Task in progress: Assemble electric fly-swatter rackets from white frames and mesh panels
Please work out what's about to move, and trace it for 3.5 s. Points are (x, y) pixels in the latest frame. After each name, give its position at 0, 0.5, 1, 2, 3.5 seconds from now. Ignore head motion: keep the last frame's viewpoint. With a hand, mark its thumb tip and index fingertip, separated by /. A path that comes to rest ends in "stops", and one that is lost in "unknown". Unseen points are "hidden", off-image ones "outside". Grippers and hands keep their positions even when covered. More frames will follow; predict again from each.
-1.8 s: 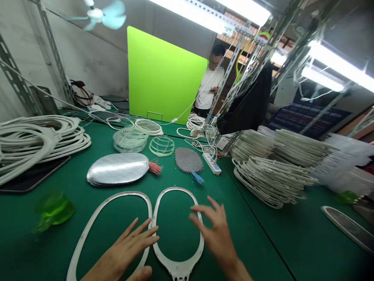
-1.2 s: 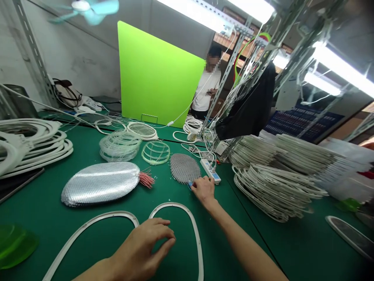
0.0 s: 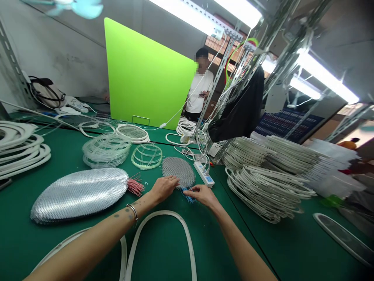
wire mesh panel with blue lead: (178, 171) (179, 163) (190, 246) (166, 267) (161, 266)
left hand: (178, 184)/(180, 182) (170, 168)/(164, 165) outside/(152, 261) outside/(128, 272) outside
right hand: (187, 188)/(192, 191) (189, 175)/(188, 169) (196, 275)/(198, 246) outside/(176, 273) outside/(153, 260)

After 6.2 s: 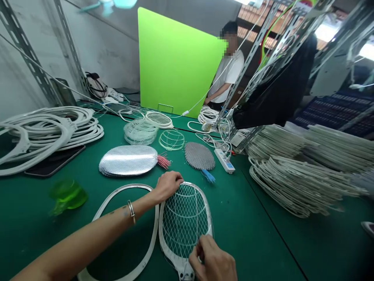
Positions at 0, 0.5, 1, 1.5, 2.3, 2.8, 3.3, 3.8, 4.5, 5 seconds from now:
left hand: (182, 180)/(182, 181) (185, 181)/(183, 180) (184, 181)/(183, 183) (183, 181)/(183, 182) (183, 181)/(183, 181) (182, 181)/(183, 182) (185, 181)/(181, 181) (186, 181)/(183, 181) (170, 261)/(177, 260) (169, 244)/(181, 250)
right hand: (199, 246)/(199, 255) (198, 240)/(197, 249) (197, 241)/(197, 249) (196, 201)/(198, 206) (189, 182)/(190, 183) (189, 182)/(189, 184) (187, 183)/(190, 185) (187, 182)/(191, 185) outside/(189, 277) outside/(185, 276)

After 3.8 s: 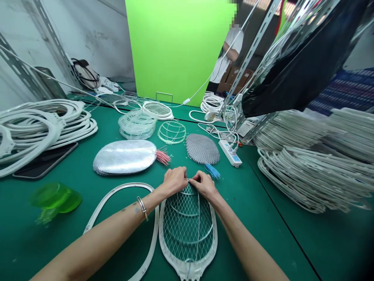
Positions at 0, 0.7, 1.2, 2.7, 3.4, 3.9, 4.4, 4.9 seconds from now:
white racket frame: (188, 222) (188, 222) (188, 222) (244, 260) (243, 271) stops
white racket frame: (121, 230) (121, 230) (121, 230) (121, 235) (153, 221) (152, 214) (152, 214) (149, 244)
wire mesh panel with blue lead: (188, 222) (188, 222) (188, 222) (244, 260) (243, 271) stops
wire mesh panel with blue lead: hidden hidden hidden hidden (202, 148) (203, 144) (207, 138) (198, 198)
pale green plastic spacer grid: (188, 219) (188, 219) (187, 219) (242, 254) (241, 245) stops
left hand: (188, 178)/(184, 177) (171, 268)/(179, 266) (170, 250)/(182, 255) (155, 273)/(167, 226) (191, 226)/(195, 209) (197, 167)/(192, 175) (200, 137)/(210, 135) outside/(149, 235)
right hand: (189, 178)/(193, 181) outside outside outside/(256, 243) (210, 163)/(213, 164) (215, 150)/(216, 152) (232, 142)/(221, 146) (202, 218)/(205, 204)

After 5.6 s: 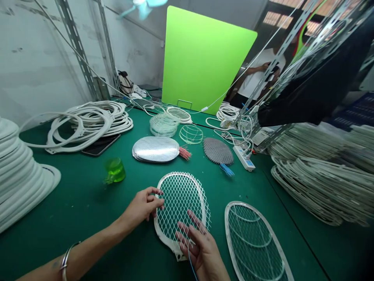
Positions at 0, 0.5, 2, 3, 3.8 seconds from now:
wire mesh panel with blue lead: (184, 208) (183, 207) (179, 201) stops
left hand: (168, 196)/(163, 192) (162, 197)/(157, 185) (177, 207)/(179, 187) (187, 262)/(194, 262) (187, 267)/(190, 275)
right hand: (188, 218)/(190, 214) (185, 216)/(189, 213) (179, 240)/(173, 201) (181, 247)/(172, 205) (181, 246)/(172, 205)

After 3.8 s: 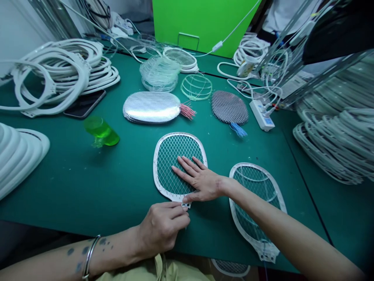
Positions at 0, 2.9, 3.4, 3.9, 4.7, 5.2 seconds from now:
pale green plastic spacer grid: (196, 87) (187, 166) (186, 165) (183, 166) stops
left hand: (186, 221)/(190, 225) (178, 131)/(179, 133) (180, 131)/(177, 133) (180, 132)/(178, 133) (179, 132)/(180, 135) (175, 191)/(178, 188)

